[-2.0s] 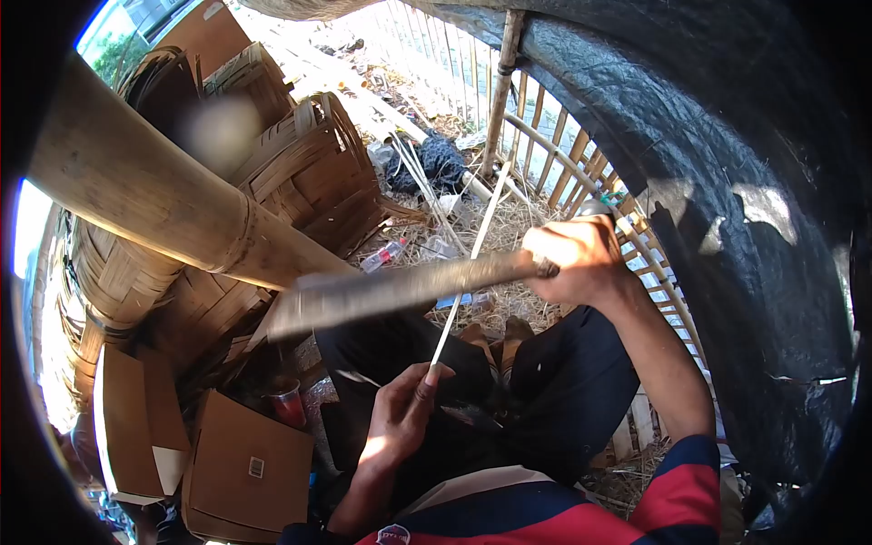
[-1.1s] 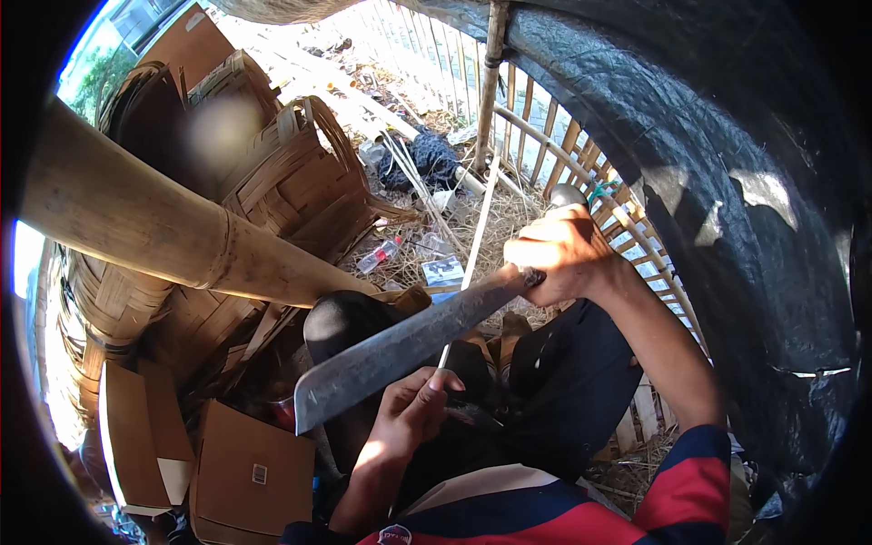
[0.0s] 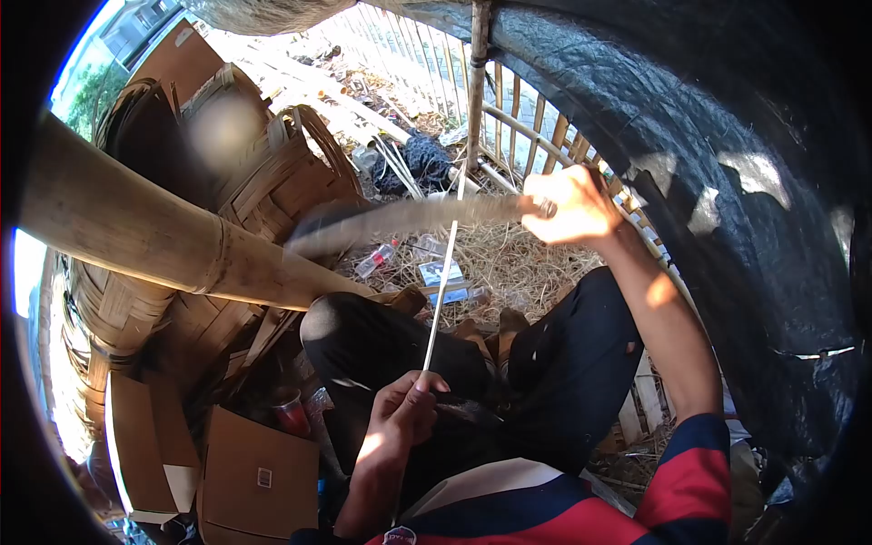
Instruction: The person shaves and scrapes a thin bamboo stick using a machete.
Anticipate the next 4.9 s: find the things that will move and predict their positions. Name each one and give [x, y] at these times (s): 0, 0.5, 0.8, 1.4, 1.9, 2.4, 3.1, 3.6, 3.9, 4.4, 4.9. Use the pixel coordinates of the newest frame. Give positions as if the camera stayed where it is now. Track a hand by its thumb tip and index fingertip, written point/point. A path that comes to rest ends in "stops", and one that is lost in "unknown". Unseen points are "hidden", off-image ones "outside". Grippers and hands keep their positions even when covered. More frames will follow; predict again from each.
machete: [443, 211] [416, 344] [427, 290] [416, 336] [430, 231] [433, 242] [466, 137] [498, 105] [402, 276] [414, 283] [417, 328]
thin bamboo stick: [440, 300] [443, 293] [422, 268] [438, 286] [411, 289] [419, 288] [435, 298] [423, 279] [434, 293] [429, 299] [433, 282]
left hand: [426, 377]/[446, 389] [435, 334]/[455, 346] [416, 328]/[437, 347] [430, 330]/[450, 346] [405, 341]/[424, 364] [409, 341]/[425, 368] [419, 371]/[433, 395] [419, 337]/[442, 331] [431, 333]/[450, 335] [431, 337]/[439, 346] [432, 338]/[441, 343]
right hand: [528, 215]/[535, 200] [483, 304]/[484, 286] [504, 257]/[503, 237] [483, 300]/[478, 283] [521, 227]/[526, 213] [522, 226]/[522, 209] [546, 183]/[562, 181] [548, 188]/[562, 189] [493, 260]/[502, 243] [493, 258]/[493, 240] [480, 301]/[478, 282]

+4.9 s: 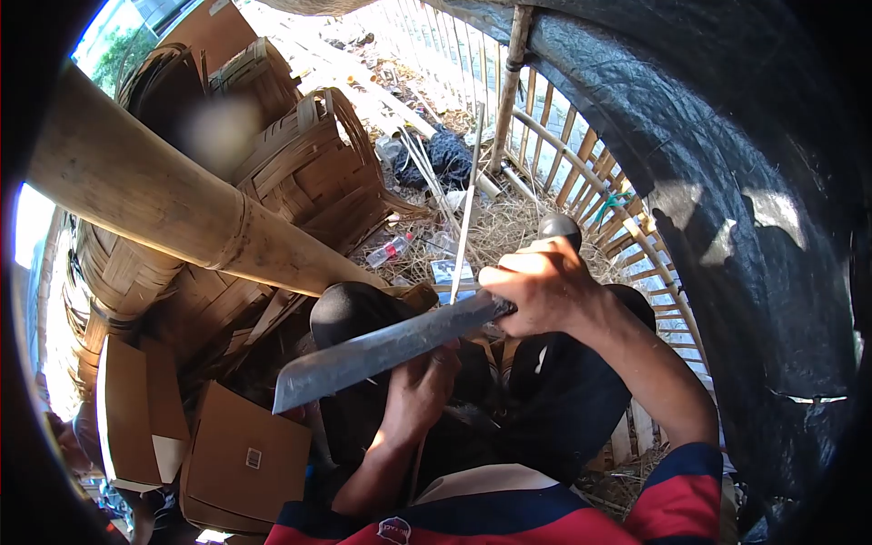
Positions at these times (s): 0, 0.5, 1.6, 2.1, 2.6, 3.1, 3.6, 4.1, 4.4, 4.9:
machete: [433, 328] [506, 131] [594, 111] [435, 257] [458, 193] [506, 124] [469, 192] [480, 169] [478, 182] [462, 259]
thin bamboo stick: [455, 283] [474, 288] [476, 286] [471, 286] [467, 289] [445, 299] [460, 293] [456, 310] [457, 310] [457, 299]
left hand: [447, 340]/[455, 346] [463, 344]/[471, 353] [437, 376]/[444, 387] [430, 388]/[446, 393] [432, 389]/[447, 396] [431, 362]/[442, 375] [433, 370]/[446, 381] [436, 365]/[446, 377] [437, 367]/[447, 380] [442, 355]/[455, 355]
right hand: [499, 308]/[500, 289] [542, 203]/[552, 204] [573, 189]/[581, 199] [530, 261]/[538, 238] [543, 230]/[553, 215] [566, 191]/[581, 192] [545, 219]/[555, 210] [555, 221]/[569, 216] [552, 217]/[562, 213] [534, 253]/[542, 232]

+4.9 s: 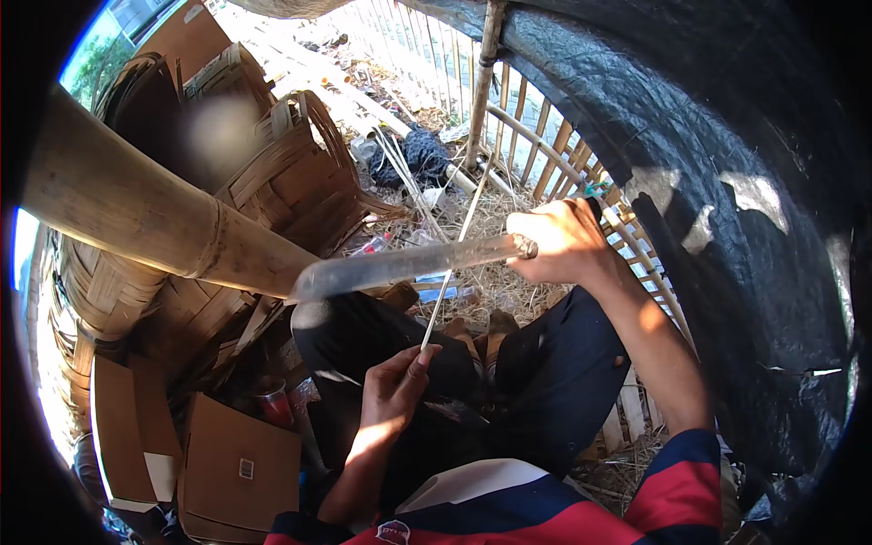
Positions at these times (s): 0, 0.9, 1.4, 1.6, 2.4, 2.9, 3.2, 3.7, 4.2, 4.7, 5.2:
machete: [443, 256] [541, 118] [391, 271] [392, 305] [422, 288] [463, 159] [482, 130] [472, 115] [512, 112] [494, 104] [482, 104]
thin bamboo stick: [440, 297] [434, 299] [440, 293] [438, 272] [435, 266] [429, 290] [439, 284] [472, 281] [464, 265] [460, 218] [447, 203]
left hand: [428, 354]/[441, 353] [421, 355]/[438, 357] [431, 325]/[450, 334] [429, 320]/[445, 325] [428, 333]/[442, 319] [426, 333]/[436, 320] [435, 306]/[453, 305] [460, 330]/[477, 333] [424, 367]/[440, 362] [412, 354]/[412, 333] [391, 344]/[392, 322]
right hand: [514, 246]/[521, 225] [558, 190]/[568, 195] [476, 270]/[486, 244] [466, 288]/[478, 267] [495, 260]/[499, 244] [531, 198]/[545, 192] [537, 200]/[557, 197] [482, 189]/[500, 205] [517, 183]/[532, 199] [521, 171]/[513, 189] [517, 156]/[512, 200]

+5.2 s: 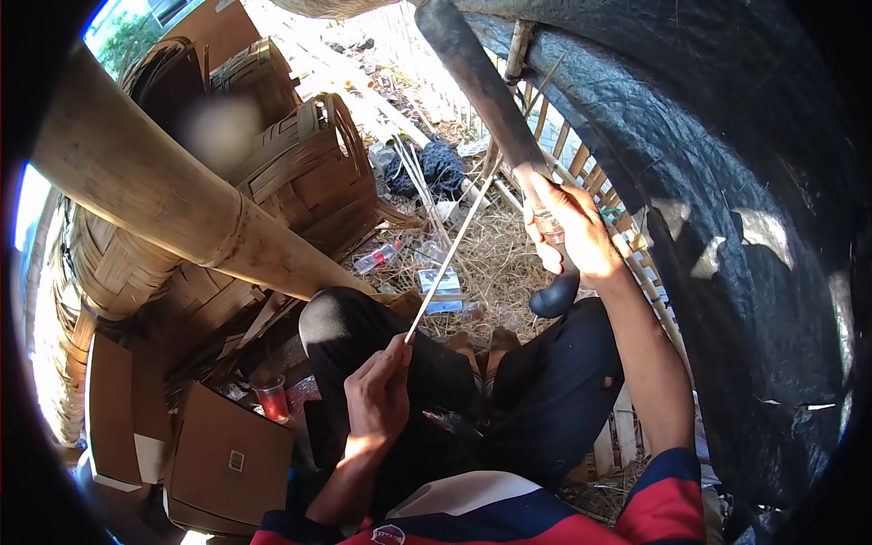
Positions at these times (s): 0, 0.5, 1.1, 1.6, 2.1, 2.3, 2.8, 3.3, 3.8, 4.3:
machete: [510, 128] [443, 176] [461, 169] [460, 168] [573, 124] [563, 128] [502, 144] [480, 163] [501, 156] [463, 179]
thin bamboo stick: [467, 221] [458, 223] [464, 213] [476, 220] [527, 231] [506, 237] [490, 223] [478, 215] [495, 212] [493, 218]
left hand: [401, 353]/[404, 332] [411, 340]/[411, 319] [417, 329]/[416, 311] [424, 326]/[423, 309] [441, 382]/[447, 371] [415, 382]/[420, 380] [411, 351]/[420, 352] [418, 334]/[427, 344] [420, 340]/[423, 342] [436, 326]/[438, 337]
right hand: [539, 182]/[530, 224] [501, 229]/[512, 265] [510, 222]/[518, 264] [514, 214]/[517, 254] [557, 179]/[554, 186] [578, 163]/[560, 188] [523, 199]/[523, 235] [512, 214]/[515, 251] [533, 194]/[533, 238] [505, 229]/[516, 269]

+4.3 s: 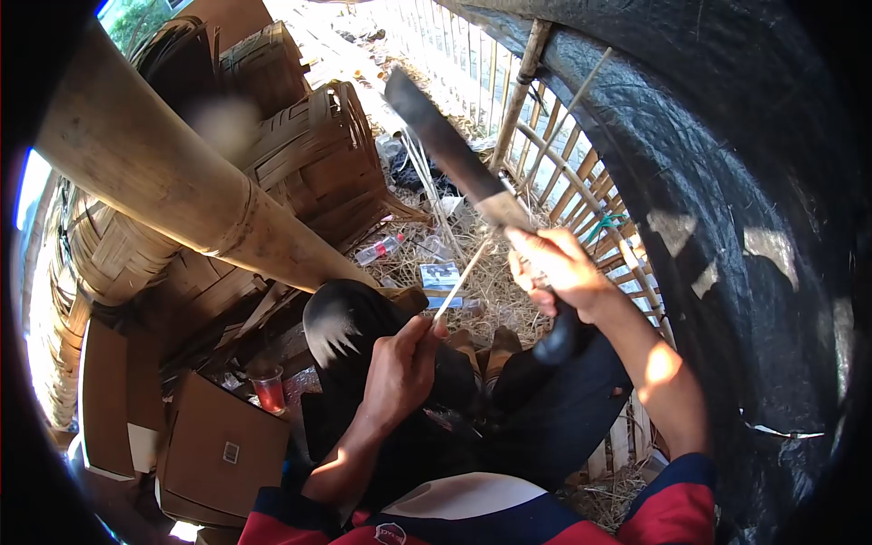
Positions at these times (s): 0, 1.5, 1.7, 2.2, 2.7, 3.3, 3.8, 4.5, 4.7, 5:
machete: [474, 180] [501, 171] [445, 198] [473, 182] [531, 153] [467, 192] [447, 200] [570, 149] [565, 150] [562, 149]
thin bamboo stick: [501, 221] [513, 211] [515, 209] [511, 199] [532, 219] [515, 211] [506, 212] [537, 217] [536, 245] [516, 279]
left hand: [438, 327]/[439, 338] [428, 335]/[433, 332] [435, 327]/[441, 326] [440, 320]/[446, 321] [472, 351]/[479, 338] [418, 355]/[423, 344] [427, 334]/[429, 326] [432, 368]/[439, 377] [429, 394]/[434, 396] [372, 385]/[372, 366]
right hand: [513, 234]/[521, 274] [538, 215]/[533, 245] [504, 248]/[509, 280] [509, 228]/[510, 264] [532, 202]/[526, 221] [511, 238]/[513, 267] [496, 249]/[500, 280] [567, 190]/[562, 204] [559, 194]/[557, 214] [566, 204]/[550, 205]

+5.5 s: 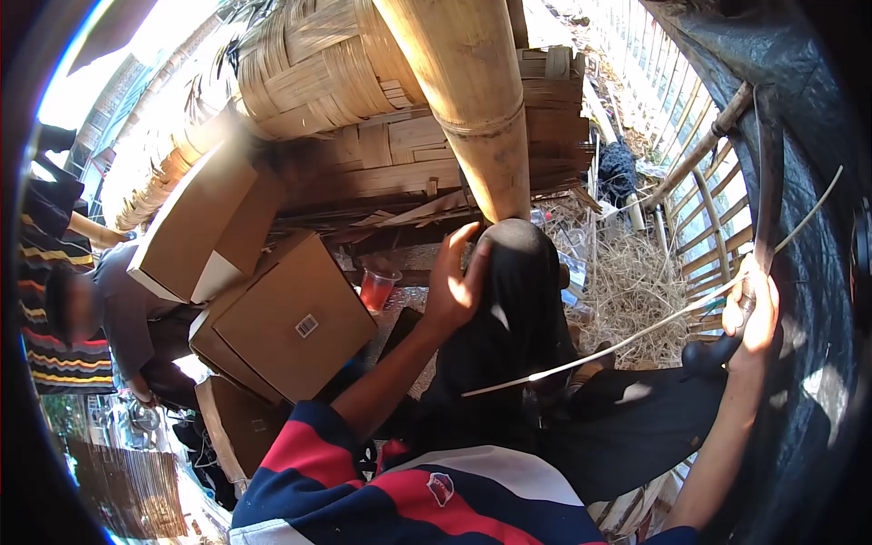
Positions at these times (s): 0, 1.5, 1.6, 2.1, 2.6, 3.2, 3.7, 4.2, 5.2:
machete: [767, 218] [744, 202] [749, 204] [783, 208] [787, 198] [709, 177] [746, 170] [676, 165] [742, 180]
thin bamboo stick: [681, 313] [715, 257] [723, 257] [699, 231] [696, 239] [684, 216] [697, 217] [688, 214] [712, 218]
left hand: [488, 249]/[475, 225] [625, 333]/[626, 319] [632, 327]/[632, 323] [550, 312]/[553, 314] [538, 313]/[544, 315] [543, 310]/[548, 318] [547, 304]/[549, 316] [564, 299]/[561, 314] [608, 299]/[601, 309]
right hand: [758, 265]/[741, 265] [731, 242]/[719, 245] [735, 246]/[720, 243] [777, 253]/[753, 259] [778, 246]/[752, 258] [728, 234]/[709, 264] [747, 225]/[725, 253] [710, 233]/[693, 268] [746, 225]/[721, 253]

